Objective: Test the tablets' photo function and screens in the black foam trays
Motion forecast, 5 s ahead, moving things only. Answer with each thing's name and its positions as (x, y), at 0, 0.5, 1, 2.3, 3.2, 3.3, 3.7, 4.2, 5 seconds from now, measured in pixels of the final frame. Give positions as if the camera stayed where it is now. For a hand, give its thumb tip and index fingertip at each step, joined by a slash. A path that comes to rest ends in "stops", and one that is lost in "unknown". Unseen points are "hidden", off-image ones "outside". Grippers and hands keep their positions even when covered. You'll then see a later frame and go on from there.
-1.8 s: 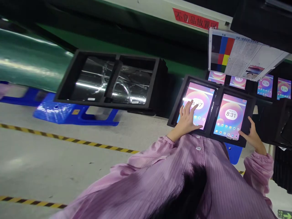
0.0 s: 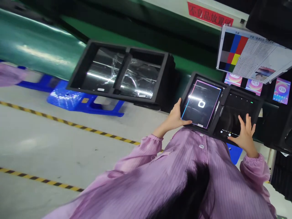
black tablet with one white label: (201, 103) (201, 103) (201, 103) (201, 103) (202, 104) (202, 104) (207, 103) (227, 93) (244, 86)
left hand: (191, 122)/(180, 98) (191, 123)/(181, 97) (191, 123)/(182, 97) (200, 106)/(190, 89) (195, 121)/(186, 98) (194, 122)/(186, 98) (179, 99)/(190, 105) (180, 113)/(192, 99) (210, 131)/(196, 91)

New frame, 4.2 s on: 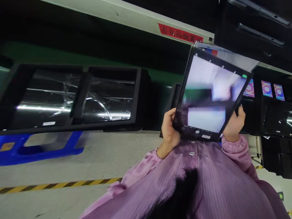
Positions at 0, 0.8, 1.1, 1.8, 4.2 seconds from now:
black tablet with one white label: (210, 97) (223, 89) (222, 88) (221, 90) (190, 110)
left hand: (170, 125)/(178, 109) (202, 135)/(182, 101) (203, 133)/(179, 100) (199, 139)/(182, 104) (192, 127)/(177, 108)

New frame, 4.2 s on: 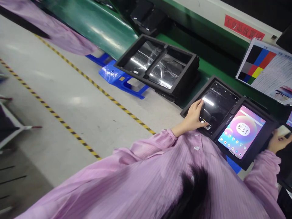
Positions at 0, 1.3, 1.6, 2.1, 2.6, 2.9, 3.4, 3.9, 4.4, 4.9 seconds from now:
small white block: hidden (228, 117) (228, 117) (245, 118) (261, 132) (270, 140) (270, 140) hidden hidden hidden
left hand: (207, 124)/(204, 100) (202, 123)/(201, 100) (203, 123)/(202, 101) (209, 111)/(214, 109) (219, 122)/(221, 123) (223, 113)/(224, 113) (229, 107)/(228, 108) (203, 102)/(211, 106) (204, 108)/(214, 113) (207, 111)/(217, 116)

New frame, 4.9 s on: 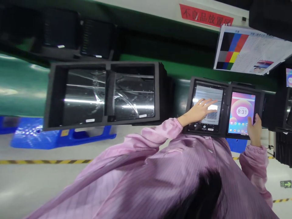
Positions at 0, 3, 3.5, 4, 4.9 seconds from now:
black tablet with one white label: (207, 108) hidden (66, 93) (74, 89) (74, 89)
black tablet with two white labels: (242, 113) (238, 106) (240, 103) stops
black two-slot foam tray: (224, 110) hidden (95, 89) (106, 88) (106, 88)
right hand: (249, 116)/(255, 114) (250, 97)/(250, 91) (250, 94)/(255, 90) (250, 94)/(253, 91) (246, 99)/(252, 91)

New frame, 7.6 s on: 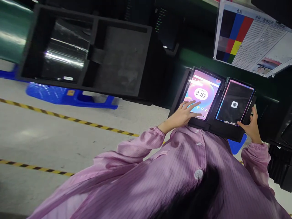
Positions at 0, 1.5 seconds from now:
left hand: (188, 114)/(201, 115) (204, 115)/(199, 93)

